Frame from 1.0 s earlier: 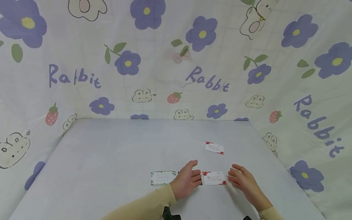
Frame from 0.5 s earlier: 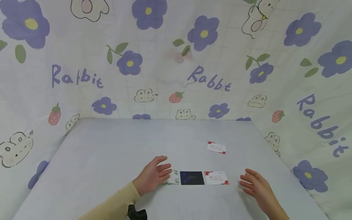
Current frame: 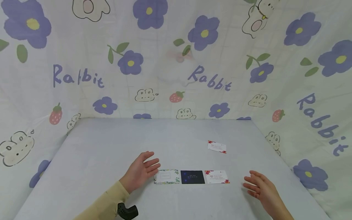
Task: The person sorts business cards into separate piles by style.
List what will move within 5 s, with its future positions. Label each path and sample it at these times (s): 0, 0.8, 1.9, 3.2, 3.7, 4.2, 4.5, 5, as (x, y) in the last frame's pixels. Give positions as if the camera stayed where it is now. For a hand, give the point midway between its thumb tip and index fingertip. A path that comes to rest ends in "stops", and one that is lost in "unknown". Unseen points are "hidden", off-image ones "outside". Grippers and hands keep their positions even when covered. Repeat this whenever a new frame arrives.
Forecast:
white business card with red flowers: (217, 147) (217, 147) (217, 147) (218, 150) (217, 162) (215, 176) stops
left hand: (157, 149) (162, 146) (205, 130) (208, 132) (204, 142) (204, 155) (204, 158) (206, 158)
right hand: (247, 166) (246, 164) (230, 138) (233, 140) (231, 149) (229, 158) (227, 161) (226, 162)

